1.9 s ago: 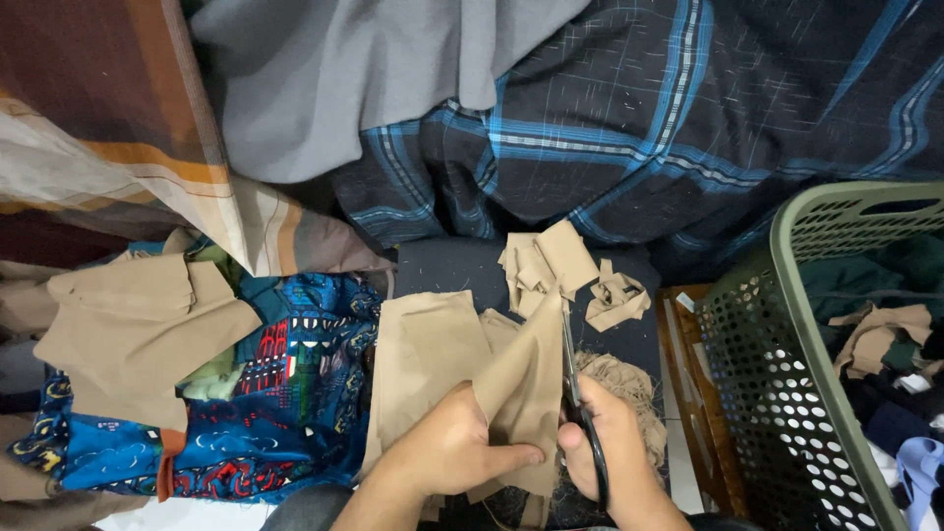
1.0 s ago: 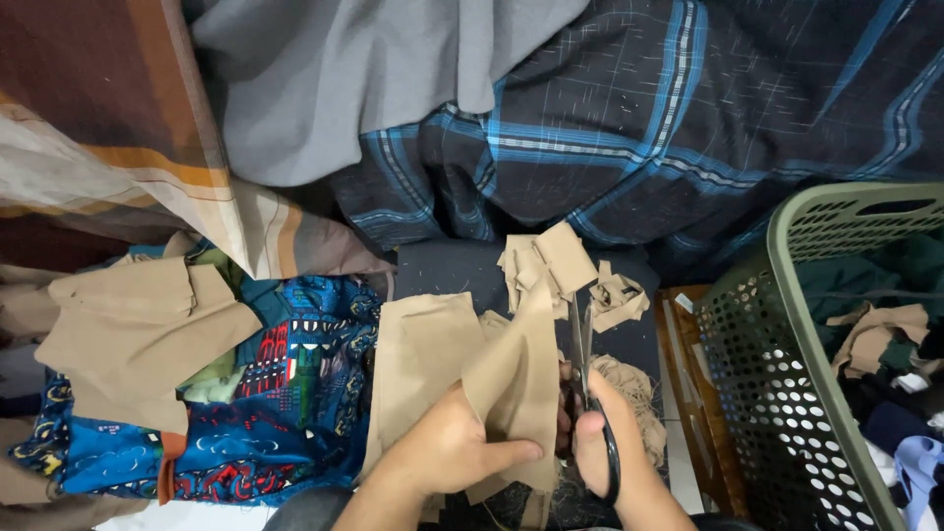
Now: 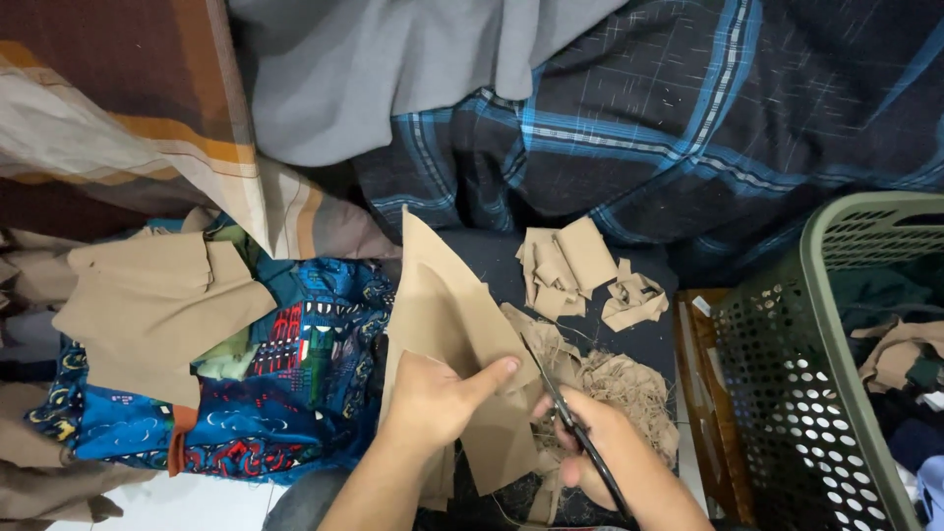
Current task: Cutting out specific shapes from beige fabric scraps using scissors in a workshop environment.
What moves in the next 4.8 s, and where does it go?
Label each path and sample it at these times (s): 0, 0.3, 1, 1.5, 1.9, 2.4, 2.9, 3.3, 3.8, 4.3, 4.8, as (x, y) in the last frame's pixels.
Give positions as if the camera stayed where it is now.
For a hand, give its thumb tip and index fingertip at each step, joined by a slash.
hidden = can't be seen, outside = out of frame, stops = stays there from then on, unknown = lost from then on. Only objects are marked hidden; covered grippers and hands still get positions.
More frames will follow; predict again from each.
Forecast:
black-handled scissors: (565, 414) (564, 415) (562, 416) (566, 420) (569, 414) (632, 371) (658, 358) (628, 374) (556, 413) (558, 424) (557, 423)
long beige fabric piece: (454, 314) (455, 315) (453, 315) (453, 315) (455, 315) (504, 344) (531, 361) (505, 351) (462, 334) (467, 344) (466, 348)
left hand: (515, 360)/(488, 365) (517, 364)/(481, 383) (515, 360)/(483, 377) (516, 361)/(471, 392) (514, 362)/(480, 384) (525, 369)/(531, 347) (545, 405)/(556, 385) (550, 378)/(493, 323) (520, 357)/(465, 315) (528, 366)/(493, 337) (532, 369)/(495, 340)
right hand: (533, 437)/(538, 420) (559, 462)/(534, 424) (552, 461)/(529, 428) (535, 448)/(539, 428) (537, 458)/(539, 422) (572, 380)/(587, 365) (609, 373)/(623, 343) (601, 382)/(585, 348) (543, 457)/(522, 404) (542, 461)/(519, 406) (548, 453)/(524, 409)

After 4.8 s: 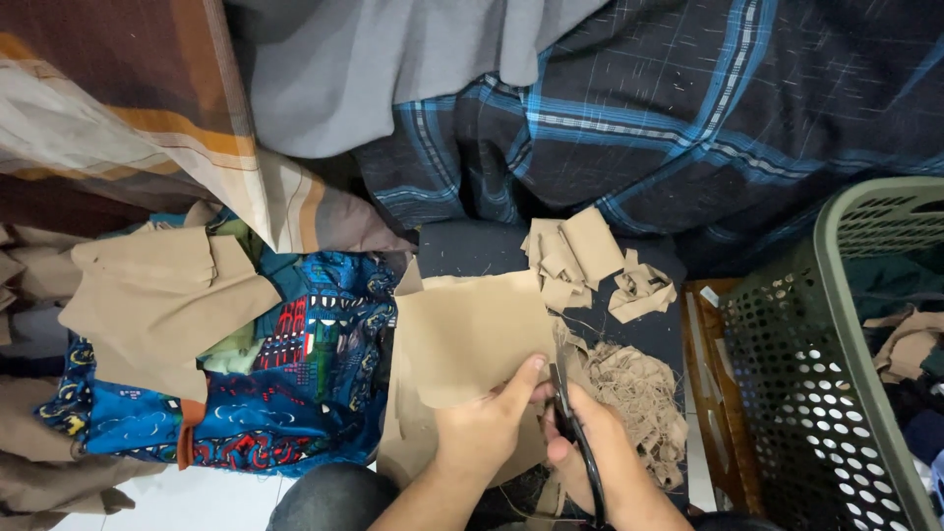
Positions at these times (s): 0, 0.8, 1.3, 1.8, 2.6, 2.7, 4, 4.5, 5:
long beige fabric piece: (472, 339) (470, 338) (467, 336) (471, 339) (470, 340) (470, 340) (488, 346) stops
left hand: (538, 360)/(501, 331) (537, 361)/(503, 332) (536, 359)/(502, 329) (539, 364)/(506, 334) (536, 362)/(502, 328) (537, 363)/(501, 330) (555, 379)/(518, 343) (550, 392)/(557, 374) (556, 377)/(535, 369)
right hand: (556, 445)/(530, 401) (535, 410)/(530, 406) (550, 436)/(532, 412) (562, 449)/(529, 405) (552, 436)/(534, 411) (554, 437)/(536, 412) (567, 437)/(543, 410) (562, 432)/(548, 409) (545, 425)/(552, 406)

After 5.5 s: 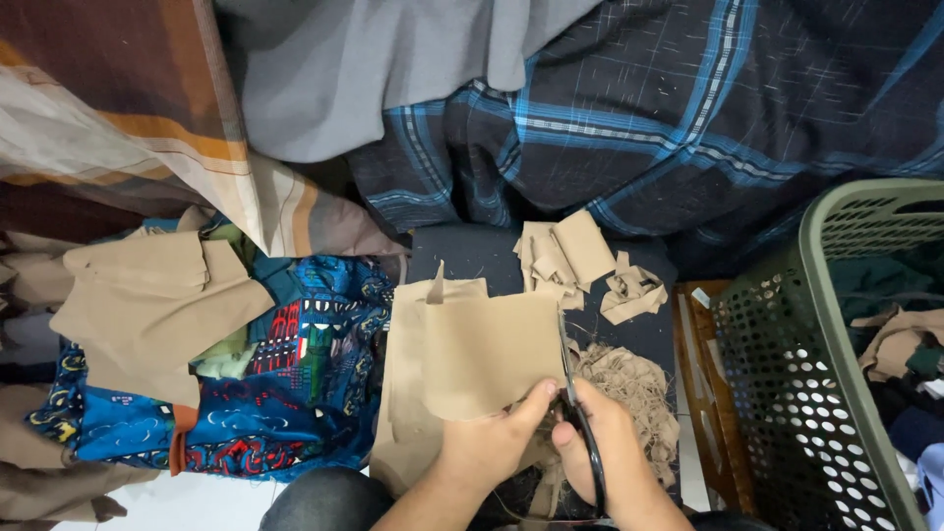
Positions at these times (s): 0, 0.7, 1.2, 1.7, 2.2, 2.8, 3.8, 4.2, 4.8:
black-handled scissors: (571, 398) (574, 396) (573, 392) (579, 396) (581, 392) (584, 392) (587, 391) (608, 372) (663, 351)
long beige fabric piece: (493, 354) (499, 359) (493, 355) (504, 362) (505, 364) (506, 363) (511, 367) (483, 356) (543, 379)
left hand: (547, 394)/(551, 377) (551, 401)/(554, 383) (536, 395)/(548, 381) (561, 397)/(541, 369) (565, 396)/(547, 366) (562, 395)/(542, 365) (577, 405)/(551, 375) (537, 390)/(492, 341) (555, 401)/(536, 339)
right hand: (557, 432)/(542, 407) (556, 422)/(547, 404) (565, 430)/(556, 416) (571, 423)/(544, 405) (572, 412)/(555, 406) (577, 423)/(555, 399) (570, 405)/(556, 387) (558, 390)/(564, 363) (612, 350)/(624, 331)

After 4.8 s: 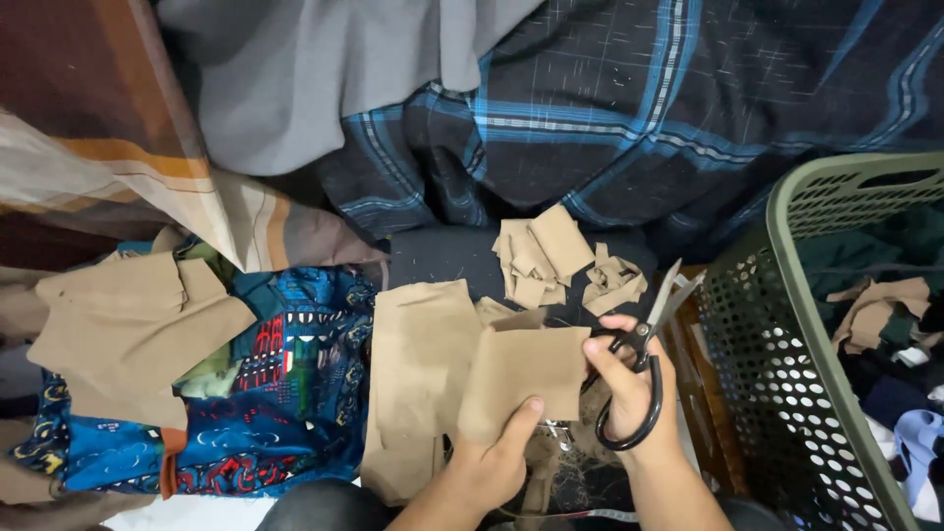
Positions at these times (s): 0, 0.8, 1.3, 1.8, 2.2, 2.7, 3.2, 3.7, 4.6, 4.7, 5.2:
black-handled scissors: (640, 339) (631, 339) (614, 346) (633, 332) (616, 347) (582, 363) (581, 356) (555, 374) (587, 348) (587, 350) (582, 364)
long beige fabric piece: (524, 376) (521, 378) (511, 369) (468, 345) (475, 352) (519, 438) (491, 436) (508, 436) (495, 318) (489, 322) (466, 313)
left hand: (534, 398)/(514, 336) (537, 401)/(529, 347) (524, 408)/(523, 372) (414, 348)/(442, 308) (433, 357)/(475, 314) (497, 464)/(534, 466) (502, 469)/(481, 469) (508, 461)/(482, 446) (501, 348)/(485, 312) (518, 366)/(486, 312) (517, 369)/(478, 314)
right hand: (590, 342)/(602, 322) (579, 346)/(596, 321) (558, 361)/(570, 339) (587, 365)/(595, 328) (564, 366)/(577, 328) (551, 418)/(546, 379) (532, 407)/(531, 360) (526, 414)/(512, 378) (543, 370)/(555, 336) (541, 370)/(552, 336) (527, 389)/(537, 354)

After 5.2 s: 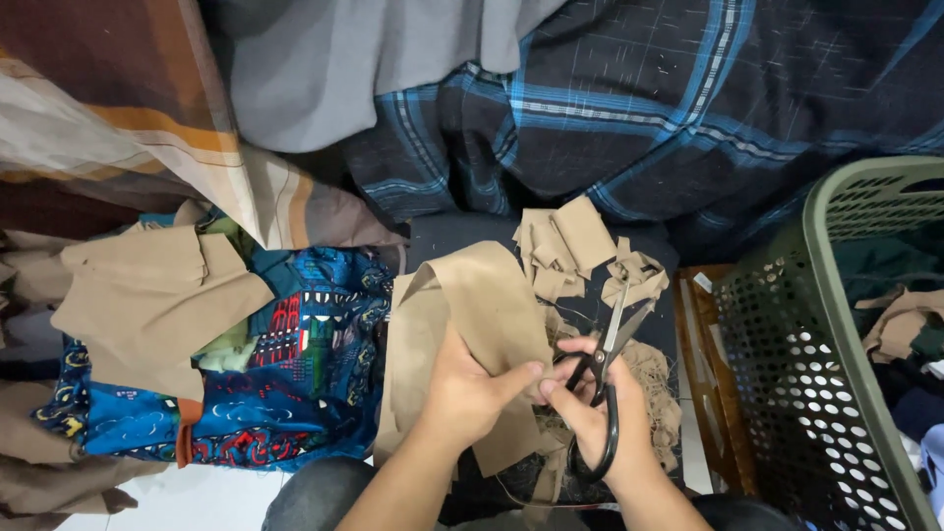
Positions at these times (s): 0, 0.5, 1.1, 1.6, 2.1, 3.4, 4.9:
black-handled scissors: (602, 360) (543, 402) (545, 409) stops
long beige fabric piece: (487, 302) (445, 287) (451, 291) (456, 294) (456, 294) (448, 288) (442, 288)
left hand: (537, 361)/(499, 304) (504, 345)/(458, 292) (508, 347)/(473, 306) (511, 348)/(480, 307) (511, 349)/(483, 305) (507, 347)/(466, 300) (507, 344)/(454, 291)
right hand: (545, 382)/(556, 347) (540, 452)/(507, 389) (536, 461)/(509, 386) (530, 453)/(509, 385) (525, 443)/(511, 388) (516, 442)/(524, 405) (539, 441)/(516, 405)

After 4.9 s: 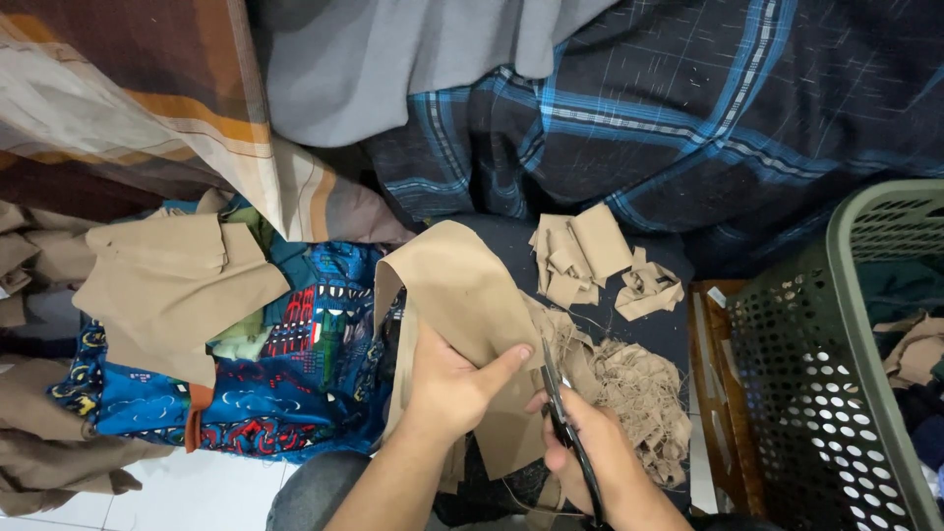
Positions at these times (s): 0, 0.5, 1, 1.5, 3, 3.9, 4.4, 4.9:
black-handled scissors: (559, 414) (558, 411) (572, 402) (563, 412) (572, 400) (562, 407) stops
right hand: (551, 446)/(528, 409) (528, 437)/(536, 415) (572, 448)/(537, 397) (544, 424)/(534, 406) (562, 437)/(535, 394) (576, 450)/(530, 406) (544, 419)/(531, 407) (546, 433)/(532, 411)

